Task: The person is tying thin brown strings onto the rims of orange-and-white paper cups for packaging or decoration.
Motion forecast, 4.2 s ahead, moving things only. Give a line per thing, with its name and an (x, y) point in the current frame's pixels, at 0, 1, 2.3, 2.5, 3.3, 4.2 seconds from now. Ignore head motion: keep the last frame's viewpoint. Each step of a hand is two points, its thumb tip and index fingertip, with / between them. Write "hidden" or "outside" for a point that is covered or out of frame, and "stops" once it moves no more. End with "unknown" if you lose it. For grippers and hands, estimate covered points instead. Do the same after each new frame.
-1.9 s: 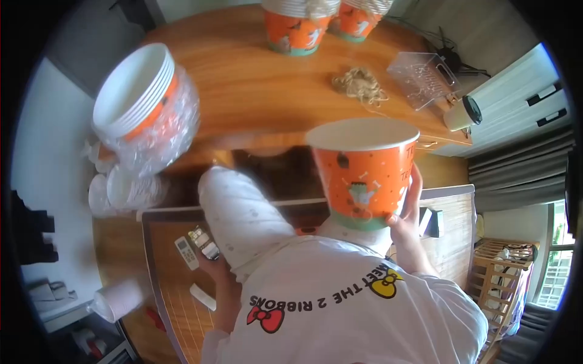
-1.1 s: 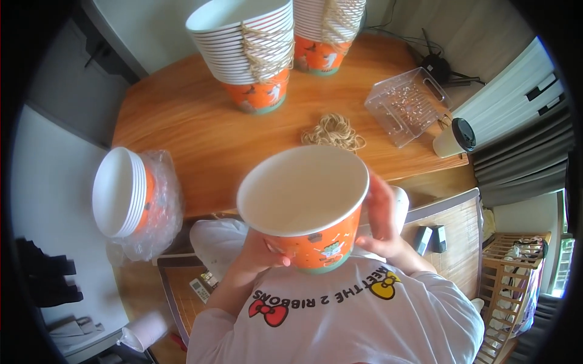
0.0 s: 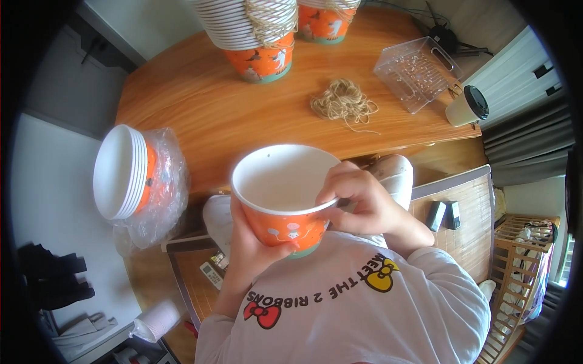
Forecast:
orange-and-white paper cup: (287, 197) (299, 191) (301, 193) (304, 193) stops
left hand: (299, 245)/(246, 179) (308, 237)/(255, 163) (308, 242)/(257, 173) (314, 239)/(269, 165) (318, 240)/(280, 163) (319, 240)/(278, 161)
right hand: (328, 211)/(321, 205) (351, 204)/(348, 195) (341, 214)/(331, 208) (347, 212)/(337, 206) (352, 210)/(346, 207) (352, 208)/(347, 204)

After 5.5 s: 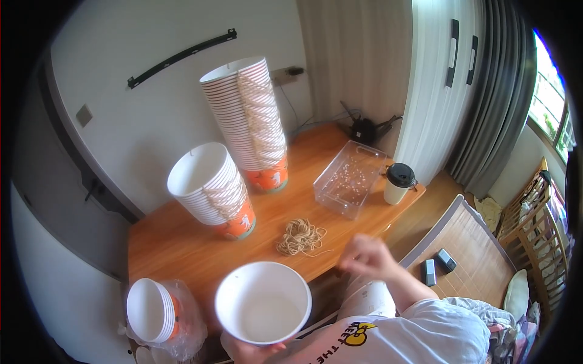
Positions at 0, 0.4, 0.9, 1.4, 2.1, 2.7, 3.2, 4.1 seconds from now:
orange-and-white paper cup: (263, 305) (234, 268) (238, 258) stops
thin brown string: hidden hidden hidden (332, 268) (422, 251) (448, 246) hidden hidden
pile of brown strings: (302, 238) (302, 238) (302, 238) (302, 238) (318, 244) (312, 229) (301, 231) (301, 231)
left hand: (289, 347)/(246, 304) (252, 301)/(211, 279) (251, 293)/(207, 286) (337, 278)/(320, 246) (333, 266)/(312, 240) (314, 236)/(297, 224) (365, 306)/(361, 277) (288, 329)/(294, 331)
right hand: (344, 264)/(344, 262) (359, 190)/(357, 176) (337, 263)/(332, 250) (350, 274)/(350, 270) (483, 249)/(484, 255) (503, 248)/(504, 249) (371, 306)/(367, 301) (288, 323)/(278, 313)

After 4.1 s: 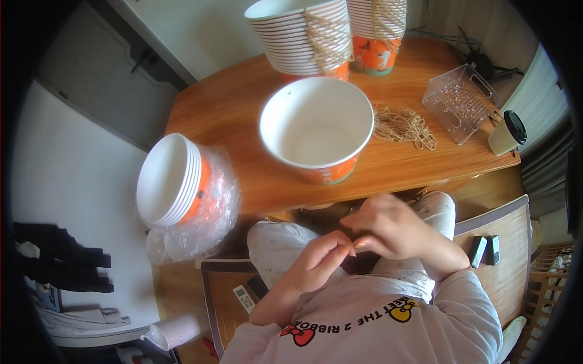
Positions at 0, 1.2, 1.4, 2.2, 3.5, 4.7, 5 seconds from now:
orange-and-white paper cup: (317, 129) (314, 141) stops
thin brown string: hidden hidden hidden (313, 190) (332, 207) (320, 199) (319, 218)
left hand: (345, 247)/(350, 252) (320, 204)/(316, 208) (320, 198)/(319, 201) (304, 199)/(325, 201) (328, 208)/(328, 199) (316, 211)/(312, 203) (304, 209)/(299, 206)
right hand: (357, 241)/(351, 222) (336, 202)/(315, 185) (337, 197)/(309, 183) (341, 240)/(329, 240) (341, 232)/(348, 220) (334, 215)/(339, 204) (322, 215)/(321, 205)

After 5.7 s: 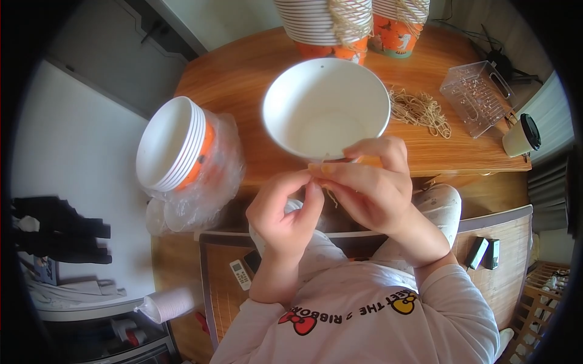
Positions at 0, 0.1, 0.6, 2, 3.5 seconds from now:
thin brown string: (331, 193) (331, 195) (331, 189) (333, 173) (327, 183)
left hand: (314, 182)/(307, 174) (315, 183)/(308, 174) (315, 180)/(311, 171) (325, 176)/(326, 168) (321, 185)/(327, 183)
right hand: (328, 184)/(327, 168) (327, 183)/(325, 168) (330, 181)/(336, 166) (342, 183)/(363, 165) (334, 207)/(347, 184)

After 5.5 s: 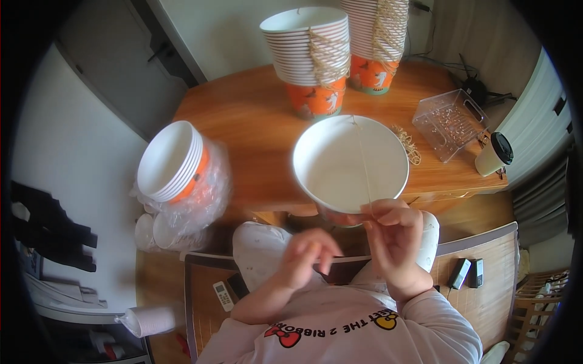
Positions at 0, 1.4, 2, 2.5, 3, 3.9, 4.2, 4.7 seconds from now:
orange-and-white paper cup: (351, 168) (339, 163) (339, 163) (339, 163) (339, 163) (338, 163) (338, 160) (338, 157)
left hand: (306, 234)/(328, 241) (332, 244)/(330, 246) (318, 249)/(322, 239) (312, 246)/(314, 242) (323, 253)/(322, 254) (316, 215)/(322, 219) (325, 212)/(326, 213) (331, 218)/(326, 215)
right hand: (369, 223)/(380, 217) (329, 250)/(343, 229) (322, 259)/(329, 246) (333, 258)/(318, 250) (333, 258)/(320, 246) (363, 222)/(362, 207) (345, 218)/(327, 192) (341, 222)/(327, 196)

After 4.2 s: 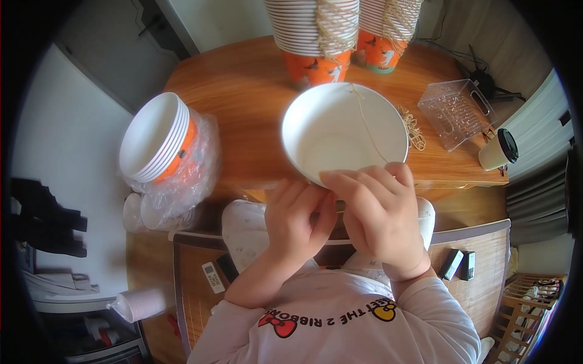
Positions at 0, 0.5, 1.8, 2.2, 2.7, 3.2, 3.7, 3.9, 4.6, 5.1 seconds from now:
thin brown string: (375, 147) (374, 144) (387, 161) (391, 162) (393, 159) (392, 155) (386, 156) stops
left hand: (325, 196)/(326, 197) (331, 202)/(326, 199) (333, 202)/(332, 197) (331, 204)/(331, 195) (333, 208)/(333, 197) (325, 198)/(321, 191) (318, 197)/(314, 191) (318, 200)/(313, 193) stops
right hand: (349, 205)/(332, 176) (344, 210)/(333, 180) (343, 225)/(354, 213) (350, 216)/(362, 206) (341, 218)/(363, 207) (334, 205)/(351, 195) (331, 206)/(340, 196) (330, 202)/(334, 196) (334, 204)/(348, 197) (339, 201)/(345, 198)

